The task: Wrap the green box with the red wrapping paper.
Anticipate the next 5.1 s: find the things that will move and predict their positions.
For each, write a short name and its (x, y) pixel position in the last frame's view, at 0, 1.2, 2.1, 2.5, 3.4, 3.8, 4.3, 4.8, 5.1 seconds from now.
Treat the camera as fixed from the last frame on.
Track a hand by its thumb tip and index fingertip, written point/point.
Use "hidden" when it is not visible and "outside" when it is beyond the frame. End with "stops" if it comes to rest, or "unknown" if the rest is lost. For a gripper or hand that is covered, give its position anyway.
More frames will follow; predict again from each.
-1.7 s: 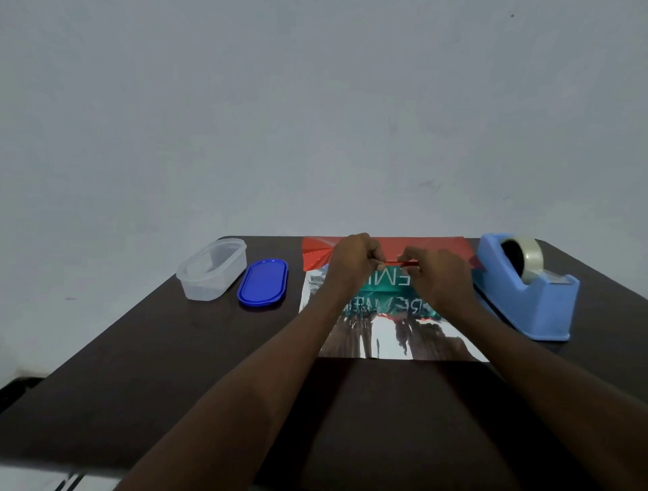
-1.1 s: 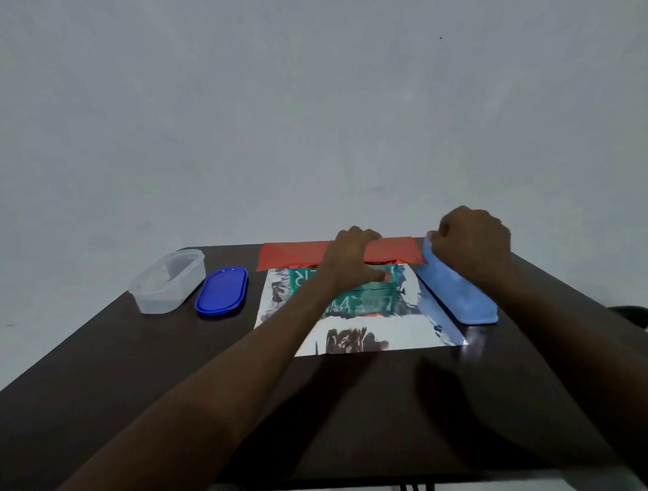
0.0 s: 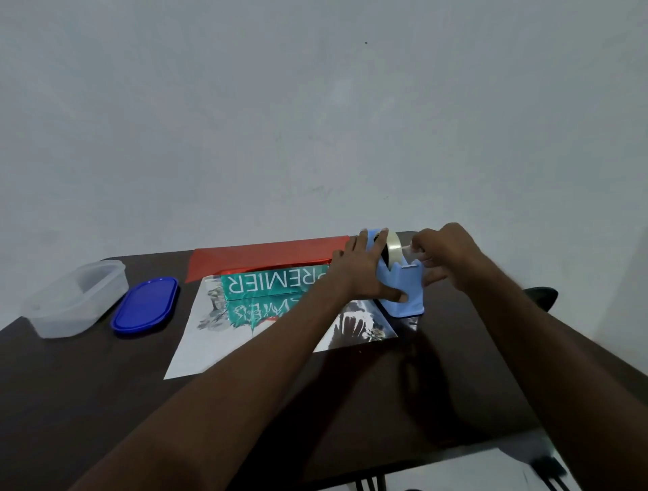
piece of clear tape: hidden (415, 272) (383, 262) (323, 256) (306, 263) (301, 263) (298, 265) (303, 263) hidden
left hand: (405, 296)/(386, 227) (403, 295)/(388, 233) (317, 253)/(321, 235) (290, 260)/(296, 260) (288, 262)/(294, 261) (288, 262)/(294, 263) (288, 262)/(293, 263) (286, 263)/(292, 260) (322, 273)/(313, 242)
right hand: (415, 252)/(415, 258) (418, 275)/(417, 285) (386, 265)/(386, 268) (331, 254)/(325, 256) (317, 259)/(323, 246) (310, 259)/(305, 259) (307, 259)/(303, 261) (336, 265)/(328, 272) (368, 227)/(376, 239)

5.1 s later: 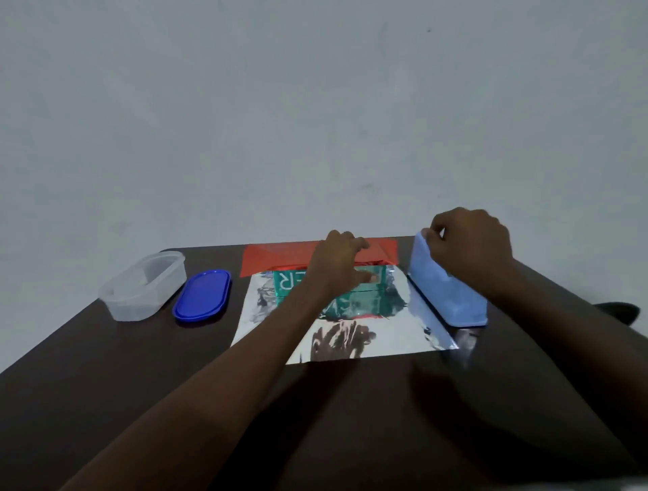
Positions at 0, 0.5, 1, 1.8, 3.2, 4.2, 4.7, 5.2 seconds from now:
green box: (330, 280) (331, 280) (331, 280) (331, 280) (340, 280) (321, 281) (315, 283) (324, 283)
piece of clear tape: hidden hidden hidden (478, 287) (433, 279) (305, 263) (286, 268) (295, 268)
left hand: (376, 275)/(367, 242) (476, 306)/(453, 226) (474, 308)/(451, 226) (475, 308)/(446, 228) (344, 254)/(348, 245) (270, 269)/(274, 268) (271, 269)/(274, 267) (280, 268)/(281, 268)
right hand: (431, 229)/(439, 242) (478, 265)/(485, 270) (478, 255)/(472, 261) (481, 294)/(486, 300) (437, 281)/(435, 285) (303, 256)/(302, 256) (291, 263)/(291, 263) (300, 265)/(300, 261)

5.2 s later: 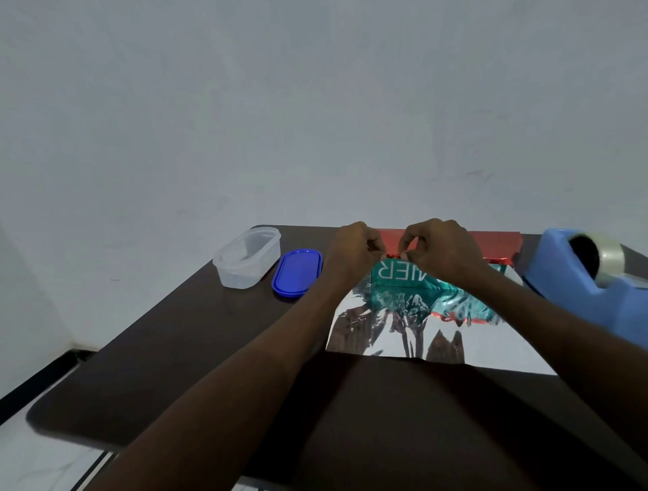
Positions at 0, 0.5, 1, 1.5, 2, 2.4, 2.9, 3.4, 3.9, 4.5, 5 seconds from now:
green box: (427, 276) (426, 276) (429, 272) (424, 271) (425, 271) (424, 272) (424, 268) (431, 266) (414, 264) hidden hidden
red foil wrapping paper: (430, 302) (429, 300) (431, 297) (426, 296) (426, 295) (426, 296) (426, 293) (429, 258) (419, 251) (417, 280) (436, 294)
piece of clear tape: (395, 256) (397, 256) (404, 256) (400, 255) (406, 255) (411, 256) hidden hidden hidden hidden hidden
left hand: (378, 254)/(380, 255) (376, 256)/(380, 255) (376, 255)/(378, 255) (376, 256)/(379, 252) (396, 247)/(398, 249) (406, 246)/(410, 247) (395, 244)/(397, 242) (431, 226)/(417, 225) (394, 225)/(383, 232) (381, 224)/(368, 242) (399, 253)/(386, 260)
right hand: (401, 254)/(402, 250) (407, 247)/(414, 244) (424, 253)/(429, 246) (417, 253)/(415, 251) (422, 256)/(417, 257) (418, 254)/(416, 253) (431, 254)/(426, 248) (434, 268)/(434, 269) (430, 240)/(432, 258) (427, 254)/(414, 258) (437, 260)/(431, 273)

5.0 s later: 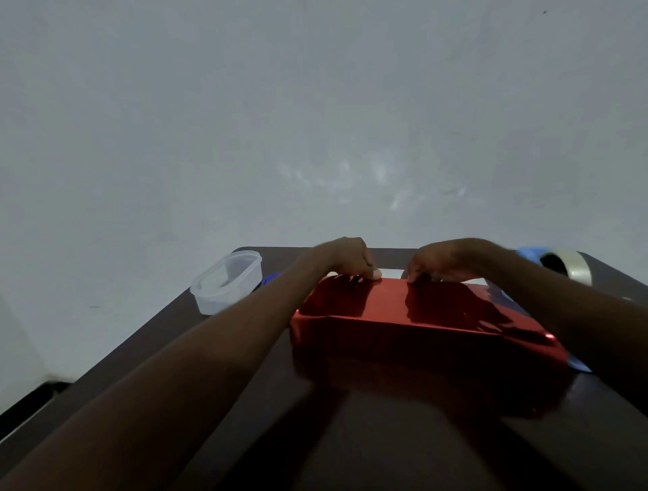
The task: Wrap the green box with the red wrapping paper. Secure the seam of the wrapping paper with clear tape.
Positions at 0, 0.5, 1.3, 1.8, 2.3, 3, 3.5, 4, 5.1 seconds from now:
red foil wrapping paper: (415, 316) (418, 323) (414, 323) (418, 318) (418, 330) (412, 304) (413, 302) (419, 300) (418, 297)
left hand: (377, 275)/(364, 282) (366, 262)/(355, 269) (364, 278)/(364, 268) (373, 264)/(380, 255) (356, 287)/(366, 291) (373, 303)/(379, 279) (373, 304)/(375, 282) (416, 301)/(411, 266) (417, 304)/(411, 271)
right hand: (414, 281)/(410, 294) (406, 282)/(418, 297) (404, 281)/(421, 295) (441, 252)/(432, 223) (457, 292)/(457, 306) (453, 306)/(447, 296) (435, 299)/(437, 278) (432, 304)/(425, 283) (615, 284)/(634, 289)

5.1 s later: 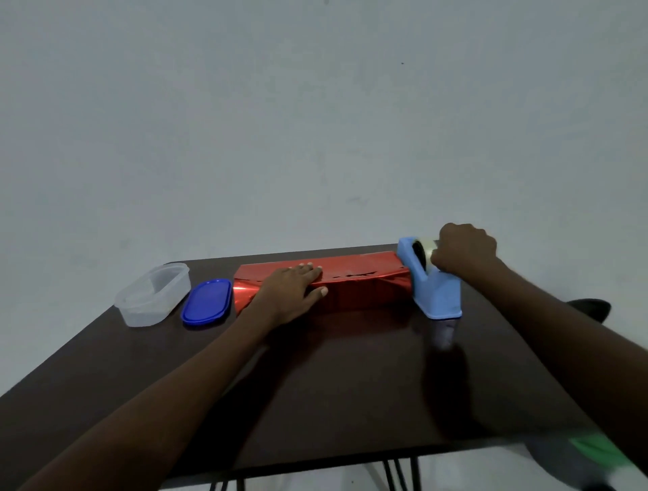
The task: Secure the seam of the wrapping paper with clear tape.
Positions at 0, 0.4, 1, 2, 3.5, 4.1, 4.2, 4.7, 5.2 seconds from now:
piece of clear tape: hidden hidden (446, 258) (452, 297) (327, 263) (329, 271) stops
right hand: (445, 254)/(452, 255) (447, 275)/(457, 283) (453, 256)/(456, 258) (457, 299)/(454, 300) (334, 262)/(332, 261) (332, 271)/(339, 269) (336, 272)/(340, 271) (346, 271)/(343, 273) (344, 271)/(341, 272)

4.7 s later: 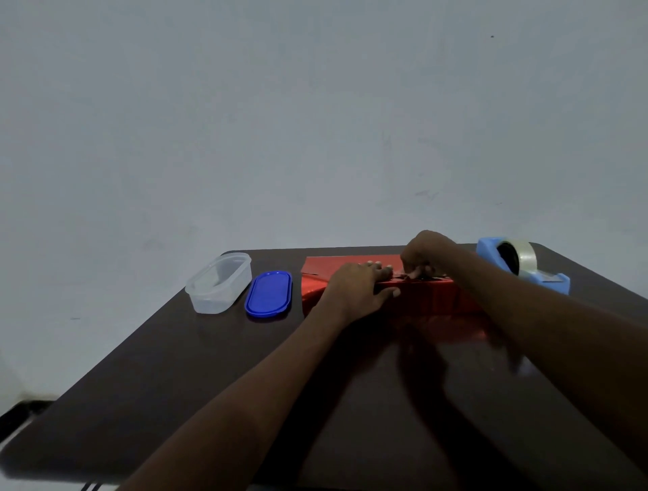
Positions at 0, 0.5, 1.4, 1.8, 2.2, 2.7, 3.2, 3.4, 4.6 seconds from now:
left hand: (396, 287)/(389, 263) (397, 287)/(389, 263) (396, 287)/(389, 262) (397, 287)/(389, 263) (397, 286)/(390, 261) (397, 289)/(388, 262) (517, 303)/(490, 240) (544, 318)/(515, 234) (550, 318)/(525, 239)
right hand: (419, 273)/(417, 275) (416, 273)/(415, 274) (422, 262)/(422, 255) (424, 272)/(416, 265) (413, 281)/(405, 271) (421, 279)/(421, 288) (551, 271)/(564, 272) (561, 278)/(565, 275) (564, 285)/(579, 303)

